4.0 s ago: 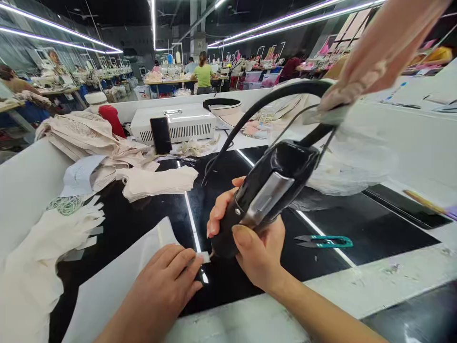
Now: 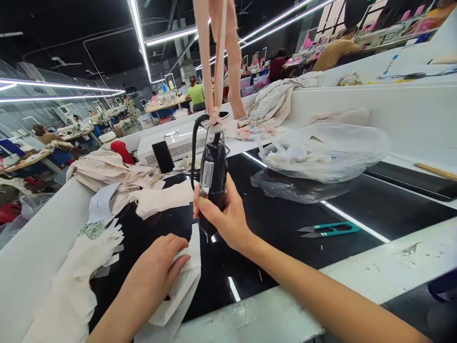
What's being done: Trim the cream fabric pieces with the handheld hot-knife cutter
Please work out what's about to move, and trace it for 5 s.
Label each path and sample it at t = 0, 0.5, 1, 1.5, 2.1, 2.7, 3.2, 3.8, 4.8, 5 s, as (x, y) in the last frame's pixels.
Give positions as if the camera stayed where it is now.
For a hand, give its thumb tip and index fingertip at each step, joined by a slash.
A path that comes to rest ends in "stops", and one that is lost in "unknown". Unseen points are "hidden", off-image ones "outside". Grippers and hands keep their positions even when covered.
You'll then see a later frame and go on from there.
black handheld hot-knife cutter: (213, 183) (199, 183) (195, 184) (197, 181) (197, 188) (198, 196) (201, 192) (206, 191) (224, 195) (205, 182)
cream fabric piece: (180, 288) (177, 290) (176, 293) (175, 294) (176, 295) (176, 298) (175, 296) (177, 285) (180, 284) (181, 284)
left hand: (183, 254)/(188, 254) (191, 264)/(193, 247) (190, 263)/(195, 242) (189, 265)/(194, 243) (190, 266)/(194, 246) (190, 265)/(198, 236) (188, 260)/(191, 237) (161, 275)/(190, 278) (177, 254)/(188, 248) (178, 255)/(188, 249)
right hand: (194, 197)/(205, 189) (182, 200)/(194, 192) (178, 201)/(191, 193) (178, 197)/(190, 189) (177, 204)/(190, 196) (176, 215)/(189, 202) (178, 210)/(192, 195) (182, 209)/(195, 197) (201, 220)/(204, 196) (183, 201)/(193, 181)

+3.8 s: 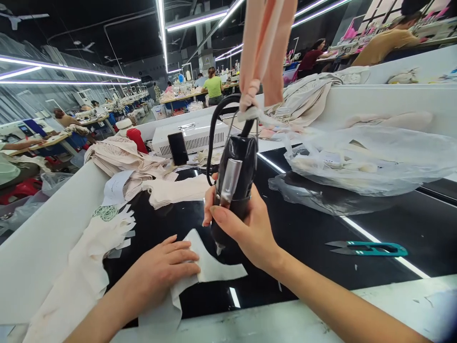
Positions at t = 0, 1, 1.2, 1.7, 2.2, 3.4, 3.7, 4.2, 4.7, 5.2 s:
black handheld hot-knife cutter: (233, 189) (272, 199) (250, 180) (230, 176) (238, 177) (237, 187) (233, 190) (239, 193) (281, 199) (284, 202)
cream fabric piece: (184, 278) (186, 276) (186, 276) (183, 274) (184, 276) (190, 280) (190, 281) (189, 281) (188, 268) (185, 272)
left hand: (169, 266)/(199, 274) (187, 248)/(198, 244) (188, 249)/(198, 244) (189, 247)/(201, 241) (188, 248)/(200, 244) (196, 263)/(207, 262) (194, 264)/(206, 262) (192, 265)/(205, 263) (210, 272)/(217, 268) (210, 283)/(221, 277)
right hand: (205, 205)/(219, 194) (229, 220)/(229, 194) (208, 197)/(216, 177) (190, 189)/(200, 174) (194, 191)/(204, 175) (196, 201)/(208, 182) (192, 205)/(204, 185) (201, 209)/(210, 192) (239, 219)/(244, 192) (242, 221)/(251, 203)

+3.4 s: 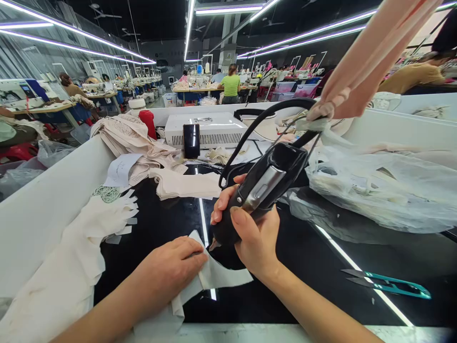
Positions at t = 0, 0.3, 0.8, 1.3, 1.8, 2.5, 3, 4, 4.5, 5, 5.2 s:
black handheld hot-knife cutter: (261, 193) (254, 197) (272, 206) (354, 228) hidden (325, 225) (300, 218) (400, 196) stops
cream fabric piece: (194, 282) (194, 284) (194, 285) (199, 273) (194, 275) (191, 276) (188, 274) (204, 238) (191, 179) (188, 180) (188, 181)
left hand: (198, 263)/(209, 264) (196, 264)/(208, 263) (194, 264)/(207, 264) (214, 277)/(222, 273) (212, 286)/(223, 282) (210, 283)/(227, 280) (211, 281)/(227, 279) (199, 191)/(202, 196) (174, 166)/(170, 163) (164, 176)/(161, 171) (127, 186)/(123, 183)
right hand: (228, 204)/(236, 183) (223, 207)/(232, 186) (232, 214)/(239, 195) (284, 236)/(282, 203) (289, 239)/(290, 217) (253, 225)/(262, 206) (240, 220)/(250, 200) (205, 249)/(194, 235) (207, 167)/(205, 166) (201, 174)/(197, 170) (195, 187)/(191, 184)

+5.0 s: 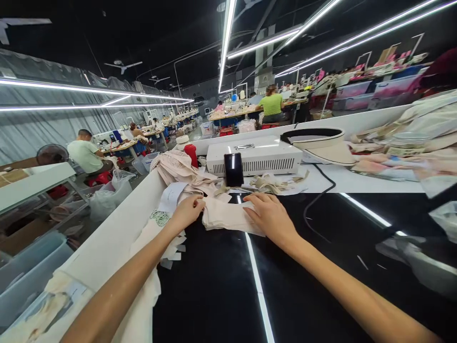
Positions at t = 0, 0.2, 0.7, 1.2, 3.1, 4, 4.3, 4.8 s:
cream fabric piece: (232, 213) (233, 215) (239, 222) stops
cream fabric piece: hidden (133, 292) (131, 293) (185, 288) (225, 316) (212, 298) (209, 296) (218, 296)
left hand: (206, 205)/(202, 200) (174, 214)/(170, 210) (159, 235)/(156, 229) (193, 262)/(179, 260) (204, 281)/(218, 275) (247, 342)/(275, 340) outside/(280, 342) outside/(276, 341)
right hand: (246, 207)/(241, 202) (241, 221)/(236, 218) (237, 257)/(230, 260) (204, 293)/(203, 293) (268, 287)/(261, 291) (286, 300)/(273, 288) unknown

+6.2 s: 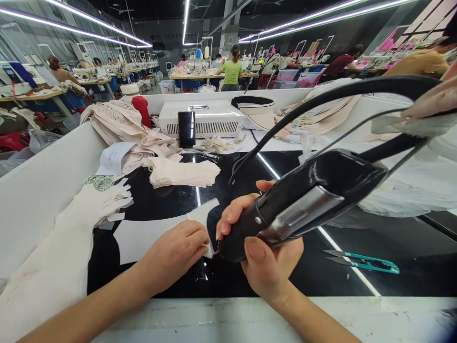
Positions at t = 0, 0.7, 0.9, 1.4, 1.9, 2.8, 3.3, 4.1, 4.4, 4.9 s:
black handheld hot-knife cutter: (300, 203) (300, 200) (300, 200) (299, 198) (292, 197) (284, 197) (285, 202) (299, 183) (297, 183) (297, 188)
cream fabric piece: (166, 236) (165, 235) (164, 236) (164, 235) (164, 237) (164, 236) (165, 236) (158, 252) stops
left hand: (207, 244)/(210, 247) (202, 258)/(211, 254) (203, 259)/(210, 253) (202, 258)/(208, 254) (201, 258)/(208, 255) (203, 258)/(211, 253) (198, 256)/(209, 248) (220, 254)/(230, 244) (217, 255)/(224, 249) (215, 254)/(224, 251)
right hand: (244, 233)/(259, 197) (245, 235)/(258, 188) (242, 233)/(257, 186) (244, 232)/(257, 186) (242, 226)/(257, 182) (235, 219)/(251, 189) (235, 228)/(250, 207) (257, 192)/(273, 187) (257, 193)/(275, 188) (257, 198)/(272, 195)

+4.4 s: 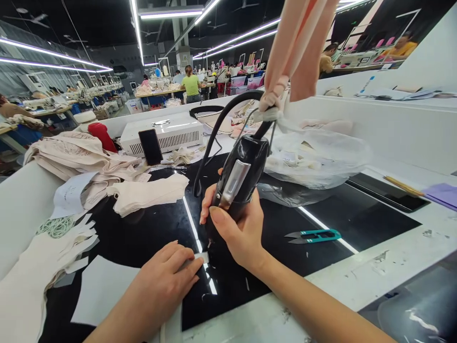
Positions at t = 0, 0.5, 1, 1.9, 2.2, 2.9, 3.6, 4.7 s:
black handheld hot-knife cutter: (236, 185) (235, 190) (239, 191) (236, 194) (239, 191) (236, 190) (234, 192) (250, 196)
left hand: (195, 271)/(203, 262) (194, 271)/(203, 264) (194, 272)/(204, 264) (193, 273)/(203, 266) (194, 272)/(203, 264) (193, 273)/(202, 263) (194, 272)/(203, 263) (177, 282)/(198, 274)
right hand: (205, 202)/(221, 193) (202, 209)/(220, 200) (206, 207)/(223, 199) (203, 213)/(220, 202) (204, 210)/(222, 200) (200, 206)/(218, 197) (201, 208)/(217, 200) (209, 218)/(228, 202)

